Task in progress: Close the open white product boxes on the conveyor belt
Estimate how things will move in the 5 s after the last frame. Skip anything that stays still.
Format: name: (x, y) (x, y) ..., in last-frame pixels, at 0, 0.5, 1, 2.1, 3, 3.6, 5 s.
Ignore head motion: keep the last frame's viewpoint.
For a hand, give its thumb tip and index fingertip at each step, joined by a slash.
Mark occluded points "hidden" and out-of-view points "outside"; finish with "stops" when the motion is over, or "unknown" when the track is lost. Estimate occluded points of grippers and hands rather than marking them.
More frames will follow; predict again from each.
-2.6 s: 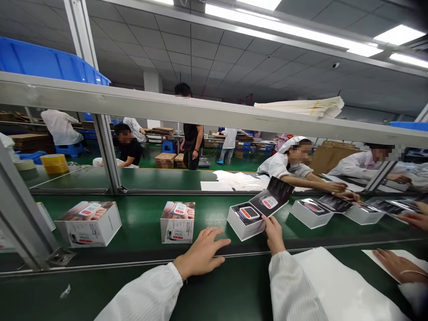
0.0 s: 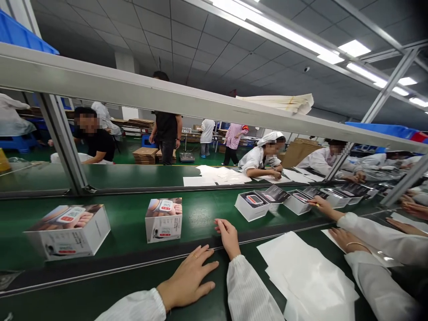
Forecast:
white product box: (251, 206) (251, 206) hidden (199, 221) (166, 224) (43, 236) (43, 236)
left hand: (211, 287)/(220, 264) (213, 273)/(221, 266) (216, 263)/(220, 248) (203, 228)/(213, 202) (178, 230)/(187, 202) (210, 294)/(220, 267) (211, 269)/(218, 257)

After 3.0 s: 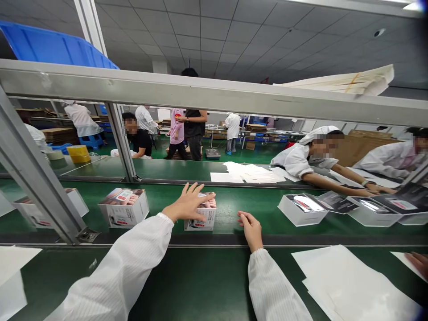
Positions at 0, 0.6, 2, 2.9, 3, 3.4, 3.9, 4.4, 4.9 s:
white product box: (200, 212) (118, 207) stops
white product box: (302, 210) (302, 210) hidden (233, 208) (233, 211) (210, 214) (124, 205) stops
left hand: (207, 221)/(215, 195) (237, 287)/(248, 264) (239, 264)/(245, 254) (230, 228)/(238, 202) (231, 222)/(243, 200) (210, 219)/(218, 195) (206, 227)/(213, 201) (231, 279)/(242, 260) (232, 281)/(242, 260)

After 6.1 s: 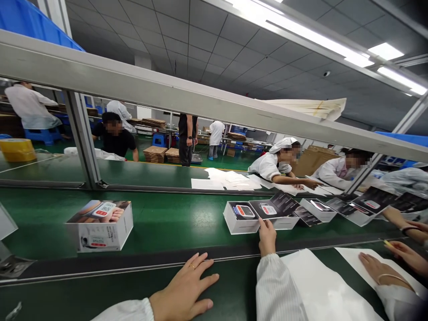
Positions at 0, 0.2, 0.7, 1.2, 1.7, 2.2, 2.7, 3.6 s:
white product box: (241, 217) (237, 218) (223, 217) (204, 227) (185, 225) (168, 225) (168, 225) hidden
white product box: (284, 218) (284, 218) (284, 218) (284, 218) (284, 218) (247, 217) (239, 218) (229, 198)
left hand: (209, 309)/(221, 279) (212, 287)/(224, 265) (218, 235)/(214, 207) (208, 233)/(220, 206) (187, 228)/(197, 202) (192, 230)/(201, 206) (225, 229)/(231, 208) (215, 220)/(222, 202)
right hand: (261, 218)/(261, 219) (255, 220)/(255, 215) (237, 219)/(238, 214) (224, 220)/(223, 217) (239, 221)/(236, 218) (263, 213)/(258, 214) (247, 221)/(244, 214) unknown

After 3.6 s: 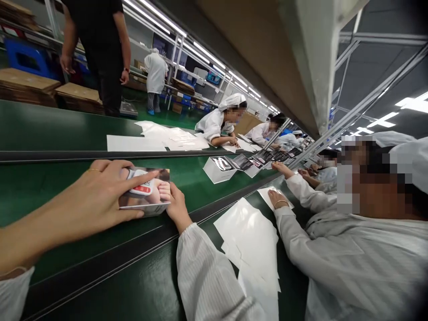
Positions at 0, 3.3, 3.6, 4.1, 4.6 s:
white product box: (219, 169) (137, 185) (130, 187) (87, 213) (1, 257)

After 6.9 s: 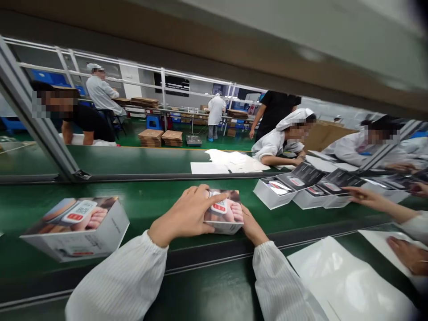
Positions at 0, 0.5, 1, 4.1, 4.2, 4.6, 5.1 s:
white product box: (224, 212) (194, 220) (171, 220) hidden hidden hidden hidden
white product box: (274, 192) (274, 192) (256, 195) (186, 212) stops
white product box: (310, 196) (310, 196) (310, 196) (254, 198) (253, 194) (261, 193) (253, 205)
left hand: (211, 229)/(227, 195) (182, 233)/(201, 194) (202, 228)/(215, 192) (224, 210)/(227, 185) (225, 206)/(223, 181) (221, 214)/(220, 194) (211, 214)/(215, 192)
right hand: (228, 206)/(223, 203) (224, 211)/(219, 208) (282, 194)/(279, 197) (253, 202)/(251, 194) (250, 199)/(247, 194) (247, 195)/(245, 193) (233, 198)/(221, 196)

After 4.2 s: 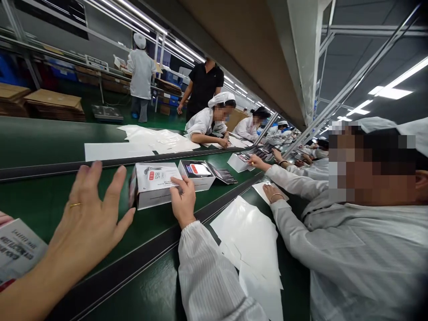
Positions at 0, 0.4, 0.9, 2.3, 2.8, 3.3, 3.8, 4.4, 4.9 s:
white product box: (158, 184) (153, 185) (112, 220) hidden hidden hidden hidden hidden hidden
white product box: (197, 174) (197, 174) (197, 174) (140, 202) (124, 202) (85, 216) (108, 230) outside outside
white product box: hidden hidden (235, 173) (235, 173) (235, 173) (235, 173) (235, 173) (202, 179) (188, 188)
left hand: (134, 204)/(126, 170) (135, 213)/(134, 187) (114, 220)/(121, 187) unknown
right hand: (174, 184)/(172, 178) (170, 181)/(169, 178) (149, 189)/(135, 189) (154, 203)/(153, 209) (164, 187)/(171, 178) (123, 208)/(125, 194) (134, 201)/(125, 204) (216, 176)/(214, 179) (204, 182)/(203, 176)

